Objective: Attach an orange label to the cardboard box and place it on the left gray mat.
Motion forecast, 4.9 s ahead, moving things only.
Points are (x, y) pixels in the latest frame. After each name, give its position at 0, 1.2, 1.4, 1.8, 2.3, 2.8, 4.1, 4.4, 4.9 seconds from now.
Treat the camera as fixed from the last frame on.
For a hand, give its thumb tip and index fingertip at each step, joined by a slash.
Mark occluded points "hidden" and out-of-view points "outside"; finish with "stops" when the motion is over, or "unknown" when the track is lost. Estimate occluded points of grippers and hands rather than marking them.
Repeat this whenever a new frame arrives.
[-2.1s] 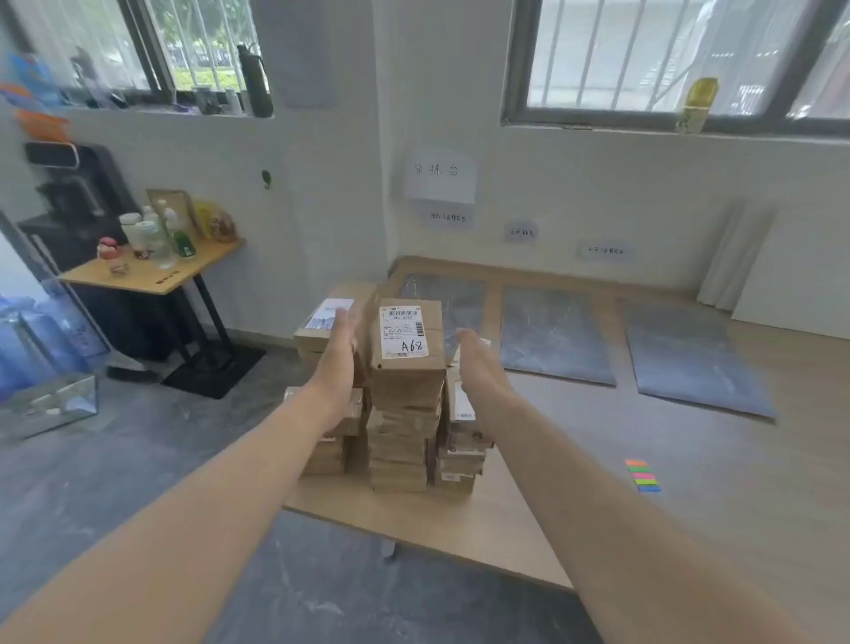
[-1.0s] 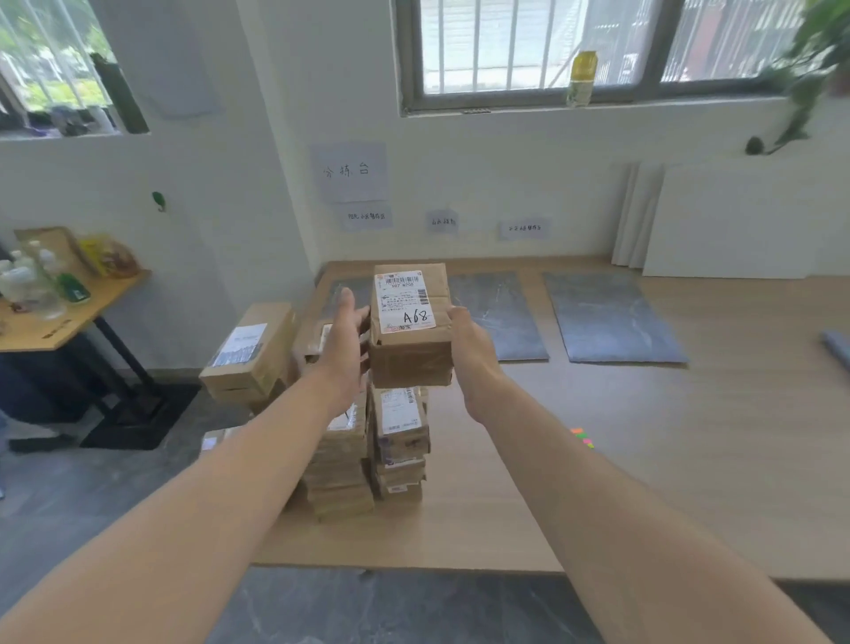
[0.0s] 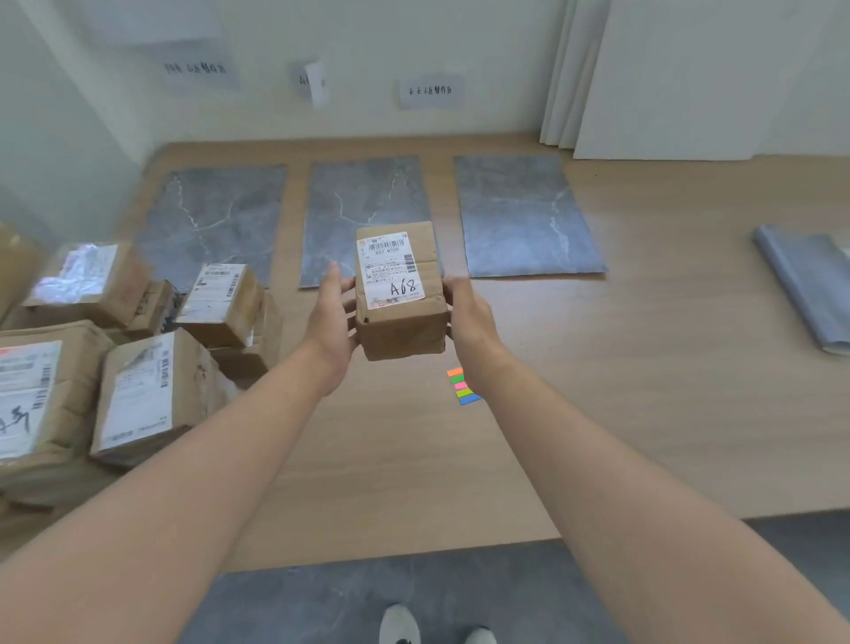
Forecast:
cardboard box marked A68: (400, 289) (395, 349) stops
orange sticky label: (454, 372) (454, 372) (454, 372) (454, 372) hidden hidden (531, 357) (498, 366) (419, 402)
left hand: (337, 267)/(375, 280) (371, 315)/(383, 299) (422, 306)/(434, 297) (471, 331)/(479, 329) (461, 380)/(473, 381) (466, 385)/(478, 385) (495, 393)/(490, 395) (492, 372)/(500, 379) (416, 411)/(426, 413)
right hand: (451, 284)/(419, 296) (473, 367)/(466, 354) (461, 391)/(455, 375) (487, 386)/(487, 382) (482, 381)/(486, 376) (481, 380)/(487, 376) (543, 360)/(550, 352) (509, 370)/(513, 366) (439, 399)/(442, 394)

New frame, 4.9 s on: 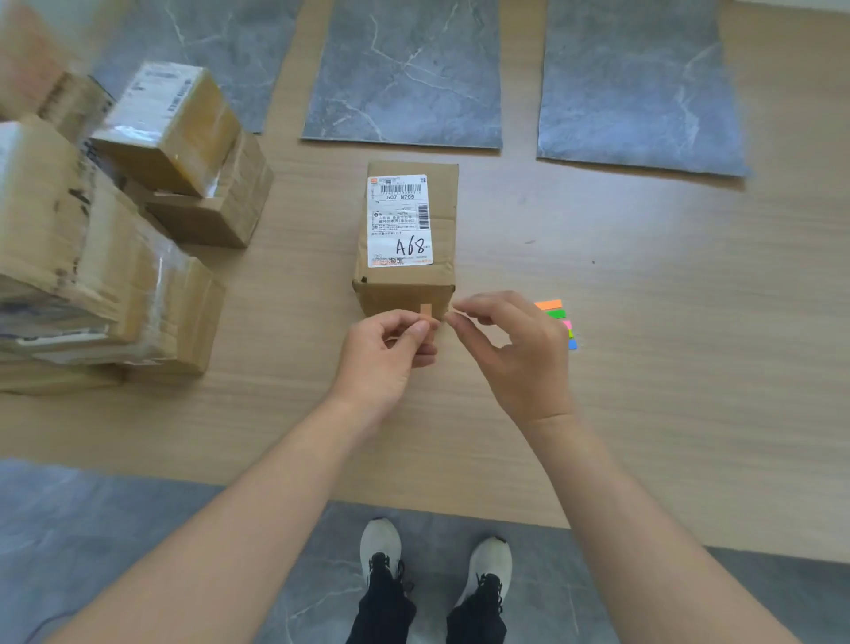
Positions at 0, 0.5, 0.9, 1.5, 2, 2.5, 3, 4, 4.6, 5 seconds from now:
cardboard box marked A68: (408, 235) (408, 235) (408, 235) (412, 237) (428, 163) outside outside outside stops
orange sticky label: (426, 312) (402, 299) (406, 295) (410, 299) (435, 223) (404, 12) outside outside stops
left hand: (420, 325)/(435, 330) (406, 303)/(416, 316) (409, 316)/(415, 324) (327, 249)/(366, 239) (340, 154)/(386, 144) outside outside outside outside outside
right hand: (456, 313)/(463, 306) (418, 291)/(421, 272) (422, 293)/(423, 273) (476, 256)/(450, 254) (493, 167)/(449, 177) outside outside outside outside outside

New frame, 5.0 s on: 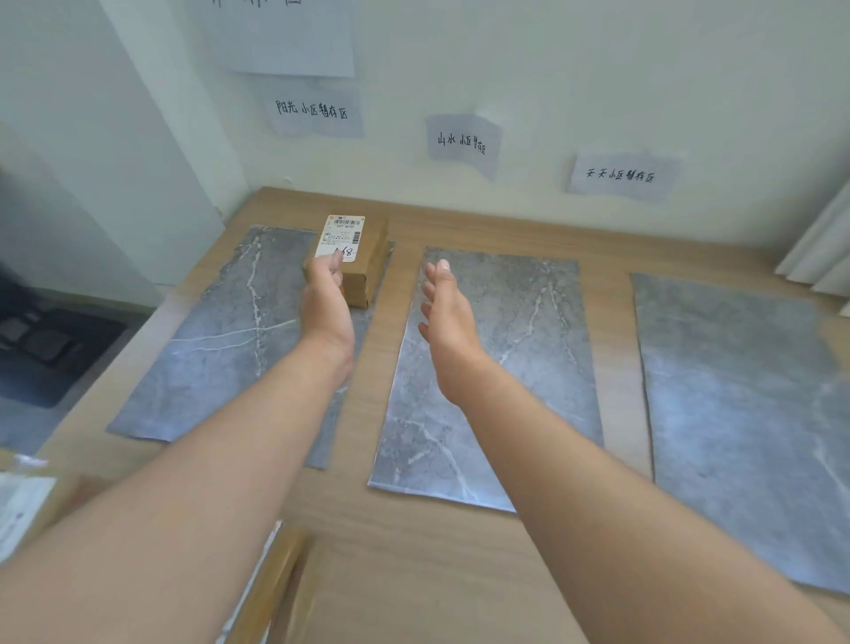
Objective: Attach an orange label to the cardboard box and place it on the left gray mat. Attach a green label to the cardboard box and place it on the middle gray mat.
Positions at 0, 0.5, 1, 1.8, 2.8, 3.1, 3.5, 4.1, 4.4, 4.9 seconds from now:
left hand: (336, 252)/(352, 249) (377, 503)/(419, 415) unknown
right hand: (441, 261)/(428, 268) (521, 458)/(481, 413) unknown

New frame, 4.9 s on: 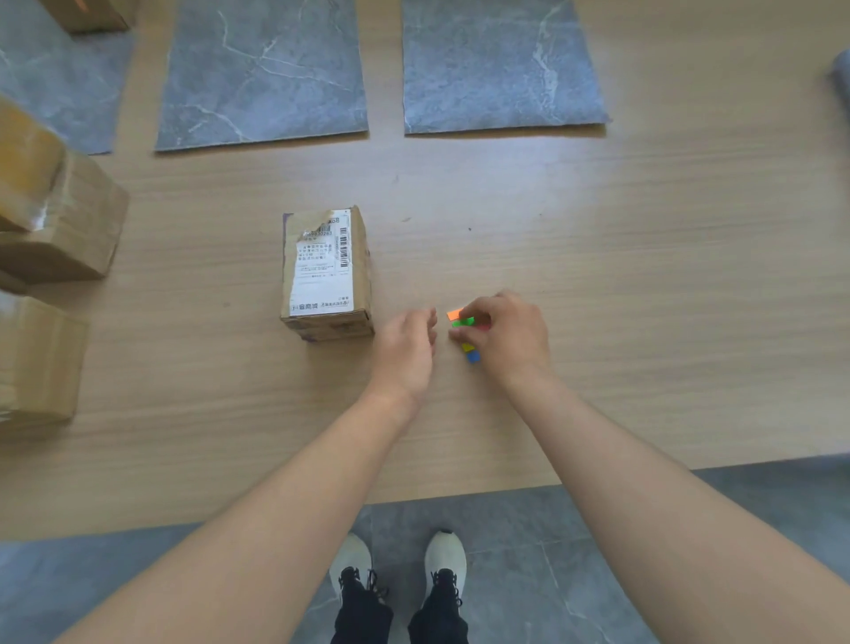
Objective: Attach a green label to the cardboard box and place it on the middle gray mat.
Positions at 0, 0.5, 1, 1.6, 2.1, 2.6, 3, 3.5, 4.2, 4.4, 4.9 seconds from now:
small cardboard box with torn shipping label: (327, 272) (327, 272) (327, 272) (327, 272) (327, 272) (327, 272) (327, 272) (319, 272) (329, 272) (314, 273) (298, 250)
green sticky label: (466, 321) hidden hidden (476, 317) (486, 313) (415, 343) (334, 338) (333, 325) (342, 321) (324, 326) (305, 305)
left hand: (431, 309)/(448, 312) (423, 328)/(437, 319) (439, 327)/(452, 315) (451, 326)/(460, 319) (476, 302)/(478, 318) (412, 356)/(416, 356) (328, 351)/(331, 347) (328, 339)/(327, 338) (274, 340)/(287, 342) (243, 314)/(273, 299) (216, 242)/(264, 228)
right hand: (451, 329)/(461, 317) (450, 326)/(465, 315) (469, 324)/(467, 318) (499, 320)/(491, 313) (500, 318)/(507, 300) (423, 343)/(433, 323) (342, 330)/(337, 298) (338, 330)/(342, 306) (349, 329)/(350, 307) (324, 301)/(339, 288) (357, 237)/(320, 236)

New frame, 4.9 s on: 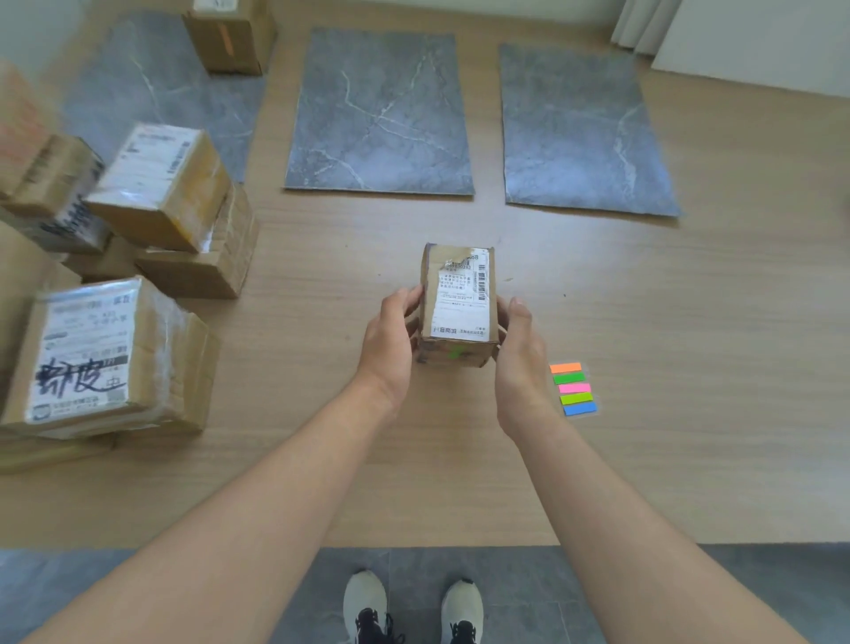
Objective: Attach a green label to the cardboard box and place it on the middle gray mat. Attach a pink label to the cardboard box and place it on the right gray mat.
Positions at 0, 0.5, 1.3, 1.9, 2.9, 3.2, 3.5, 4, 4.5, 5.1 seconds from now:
small cardboard box with torn shipping label: (457, 304) (453, 174) (441, 53) (443, 40) (440, 47) stops
small cardboard box with black Chinese handwriting: (100, 359) (100, 359) (100, 359) (100, 359) (100, 359) (100, 359) (100, 359) (100, 359) (122, 351) (347, 303)
green sticky label: (456, 353) (454, 218) (444, 72) (443, 53) stops
left hand: (402, 292)/(439, 284) (411, 130)/(442, 135) (416, 16)/(438, 16) (418, 3)/(426, 15) (385, 7)/(396, 19) (324, 126)/(341, 127) (186, 209)/(224, 199) outside outside (242, 346)/(301, 346)
right hand: (517, 302)/(476, 295) (503, 160)/(465, 167) (476, 24)/(457, 33) (473, 16)/(464, 30) (466, 15)/(444, 26) (434, 131)/(409, 131) (353, 209)/(329, 198) (137, 338)/(105, 339) (109, 373)/(77, 371) (393, 330)/(363, 316)

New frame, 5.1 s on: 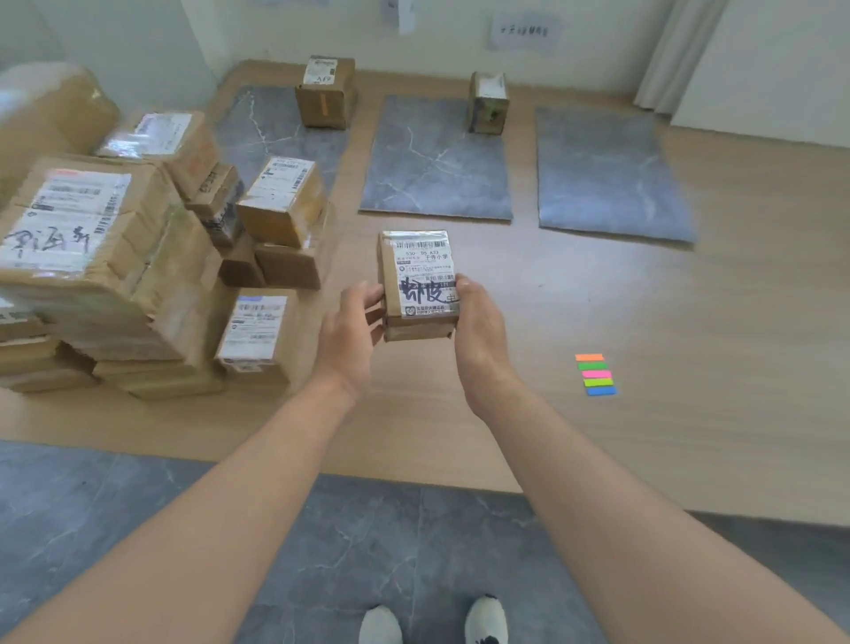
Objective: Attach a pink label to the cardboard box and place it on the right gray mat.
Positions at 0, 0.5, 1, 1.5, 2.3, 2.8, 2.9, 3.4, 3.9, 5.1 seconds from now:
small cardboard box with black Chinese handwriting: (418, 283) (545, 321) (553, 321) stops
pink sticky label: (596, 374) (596, 374) (596, 374) hidden hidden (589, 375) (590, 377) (646, 373) (602, 376) (568, 367)
left hand: (363, 285)/(400, 289) (519, 320)/(546, 324) (526, 365)/(533, 376) (589, 403)/(591, 392) (602, 419)/(587, 407) (604, 416)/(589, 404) (606, 415)/(589, 400) (614, 418)/(592, 400) (596, 371)/(602, 386) (570, 365)/(572, 376)
right hand: (460, 285)/(437, 280) (593, 333)/(578, 320) (617, 362)/(611, 345) (582, 366)/(592, 357) (584, 375)/(596, 361) (598, 376)/(595, 366) (593, 378)/(597, 373) (666, 374)/(672, 363) (614, 385)/(621, 383) (576, 352)/(574, 340)

